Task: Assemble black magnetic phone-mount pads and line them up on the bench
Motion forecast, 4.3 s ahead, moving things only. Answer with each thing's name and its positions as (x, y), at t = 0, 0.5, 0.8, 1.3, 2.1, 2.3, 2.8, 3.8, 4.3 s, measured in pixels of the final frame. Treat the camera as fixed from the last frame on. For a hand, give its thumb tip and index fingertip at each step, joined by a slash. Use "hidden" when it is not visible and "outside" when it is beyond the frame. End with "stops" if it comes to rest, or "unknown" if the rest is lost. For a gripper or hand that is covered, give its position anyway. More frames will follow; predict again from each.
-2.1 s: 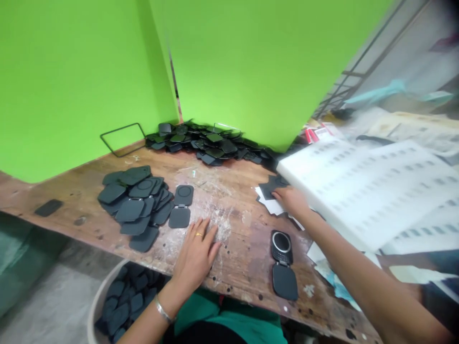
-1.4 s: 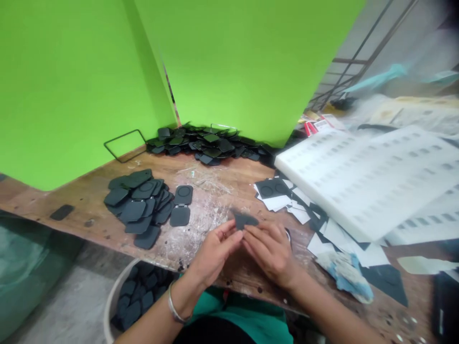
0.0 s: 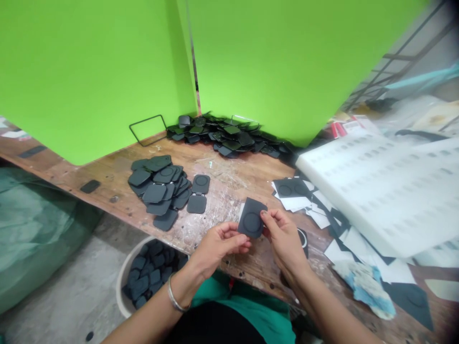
black adhesive pad sheet with white backing: (252, 218) (246, 215) (244, 229) (244, 230) (241, 197) stops
black cover pad with embossed circle: hidden hidden hidden hidden (337, 214) (329, 233) (322, 230) (261, 252) (260, 253)
hinged black mount with silver ring: (301, 251) (301, 251) (301, 251) (301, 251) (301, 251) (303, 253) (264, 237) (241, 265) (242, 266)
left hand: (251, 237)/(246, 232) (243, 229)/(242, 230) (245, 230)/(246, 233) (247, 231)/(249, 234) (247, 220)/(250, 205) (306, 277)/(312, 259) (268, 249)/(263, 215) (244, 269)/(265, 247) (246, 270)/(264, 253)
right hand: (261, 211)/(265, 220) (252, 226)/(245, 226) (248, 230)/(242, 232) (245, 233)/(240, 233) (357, 235)/(353, 222) (344, 231)/(344, 227) (330, 231)/(338, 229) (268, 242)/(273, 248) (265, 242)/(271, 249)

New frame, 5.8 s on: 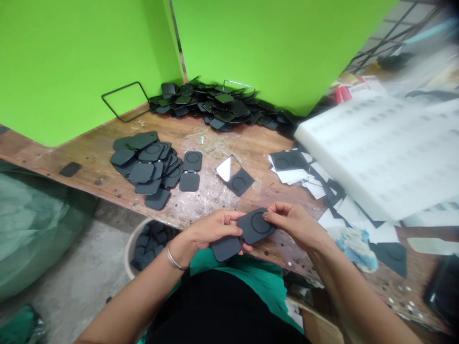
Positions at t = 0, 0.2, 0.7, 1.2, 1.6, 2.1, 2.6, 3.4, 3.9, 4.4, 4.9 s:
black adhesive pad sheet with white backing: (235, 176) (235, 176) (235, 176) (235, 176) (235, 176) (235, 176) (235, 176) (235, 176) (235, 176) (235, 176) (261, 186)
black cover pad with embossed circle: (256, 225) (255, 224) (253, 222) (253, 225) (254, 226) (258, 225) (192, 167) hidden hidden hidden hidden
hinged black mount with silver ring: (239, 238) (239, 237) (238, 237) (238, 238) (239, 239) (249, 240) (187, 183) (159, 177) hidden hidden hidden
left hand: (248, 234)/(259, 221) (248, 236)/(260, 219) (246, 235)/(258, 217) (249, 236)/(259, 218) (251, 238)/(261, 221) (258, 231)/(256, 235) (186, 174)/(183, 170) (167, 173)/(169, 168) (214, 206)/(220, 204) stops
right hand: (261, 216)/(271, 221) (260, 216)/(269, 220) (263, 214)/(269, 219) (264, 214)/(270, 220) (263, 215)/(275, 213) (262, 208)/(264, 223) (282, 203)/(276, 216) (247, 168)/(245, 168) (241, 131)/(239, 131) (233, 135)/(231, 135) (262, 174)/(266, 177)

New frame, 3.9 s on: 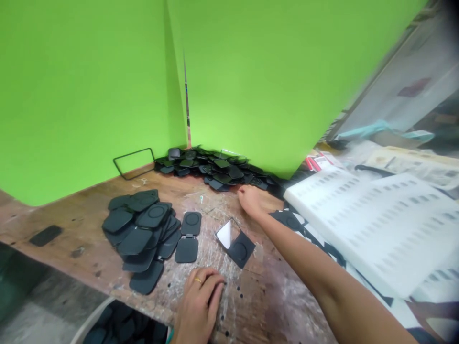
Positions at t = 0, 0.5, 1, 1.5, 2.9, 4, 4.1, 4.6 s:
black adhesive pad sheet with white backing: (235, 243) (235, 243) (269, 256) (289, 265) stops
hinged black phone mount: hidden hidden hidden hidden (239, 274) (255, 307) (246, 284) (223, 274)
left hand: (219, 285)/(225, 281) (219, 285)/(226, 282) (222, 284)/(224, 278) (224, 283)/(226, 278) (254, 289)/(247, 275) (270, 321)/(264, 312) (255, 308)/(248, 281) (223, 294)/(214, 264)
right hand: (241, 193)/(239, 193) (234, 196)/(233, 196) (269, 243)/(273, 246) (274, 213)/(271, 215) (266, 298)/(257, 267) (257, 250)/(246, 261) (257, 250)/(251, 246) (237, 200)/(231, 200)

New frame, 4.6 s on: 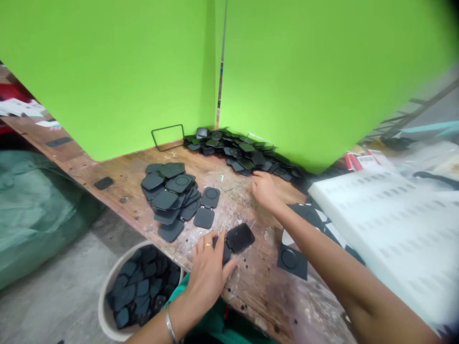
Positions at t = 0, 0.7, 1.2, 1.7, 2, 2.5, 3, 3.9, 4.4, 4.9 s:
black adhesive pad sheet with white backing: (293, 253) (293, 253) (293, 253) (293, 253) (293, 253) (293, 253) (293, 253) (293, 253) (308, 256) (334, 281)
hinged black phone mount: hidden (265, 199) (253, 269) (250, 265) (247, 260) (248, 250) stops
left hand: (229, 258)/(225, 233) (232, 256)/(229, 230) (257, 274)/(256, 258) (230, 265)/(237, 252) (230, 268)/(236, 254) (235, 269)/(243, 256) (239, 272)/(249, 260) (232, 264)/(244, 255) (269, 297)/(273, 271) (269, 296)/(272, 271)
right hand: (255, 182)/(249, 183) (281, 182)/(278, 177) (258, 236)/(252, 233) (260, 256)/(248, 245) (257, 284)/(244, 264) (253, 221)/(243, 219) (240, 177)/(235, 175) (280, 294)/(266, 274) (295, 278)/(294, 261) (283, 212)/(279, 214)

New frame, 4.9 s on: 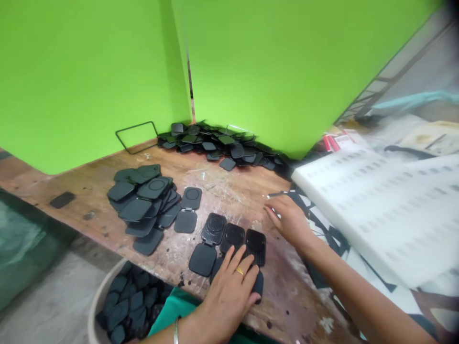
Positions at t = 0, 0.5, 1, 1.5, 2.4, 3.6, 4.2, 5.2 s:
hinged black phone mount: hidden hidden (273, 240) (278, 331) (283, 273) (273, 274) stops
hinged black phone mount: hidden hidden hidden hidden hidden (234, 155) (254, 178) (296, 312)
left hand: (259, 295)/(261, 268) (230, 273)/(243, 260) (252, 258)/(241, 227) (274, 317)/(267, 301) (195, 230)/(200, 218) (178, 240)/(189, 230) (178, 242)/(186, 231) (311, 335)/(290, 312)
right hand: (266, 206)/(263, 208) (249, 170)/(246, 170) (296, 241)/(289, 238) (280, 326)/(283, 341) (287, 271)/(293, 258) (232, 171)/(229, 171) (278, 167)/(267, 172) (294, 308)/(283, 294)

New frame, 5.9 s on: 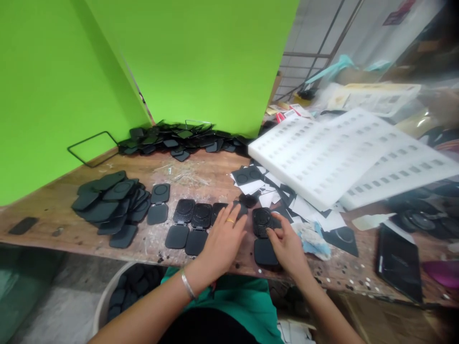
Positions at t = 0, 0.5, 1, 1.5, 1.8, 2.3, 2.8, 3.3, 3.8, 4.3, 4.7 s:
hinged black phone mount: (241, 210) (236, 224) (244, 242) (241, 230) (240, 230) (238, 223) stops
hinged black phone mount: (264, 237) (263, 239) (265, 242) (257, 235) (255, 234) (260, 232) stops
small white glue bottle: (371, 221) (371, 221) (371, 221) (371, 221) (371, 221) (371, 221) (371, 221) (372, 216) (325, 216) (290, 207) (282, 206)
left hand: (242, 228)/(246, 215) (251, 250)/(244, 239) (241, 249)/(250, 238) (247, 246)/(248, 227) (245, 244)/(247, 225) (220, 249)/(230, 241) unknown
right hand: (268, 228)/(269, 215) (268, 233)/(264, 223) (268, 236)/(266, 227) (259, 234)/(254, 219) (260, 232)/(255, 218) (163, 327)/(153, 313) (239, 276)/(234, 251) (367, 221)/(381, 220) (317, 224)/(323, 218) (287, 209)/(290, 208) (277, 204)/(280, 205)

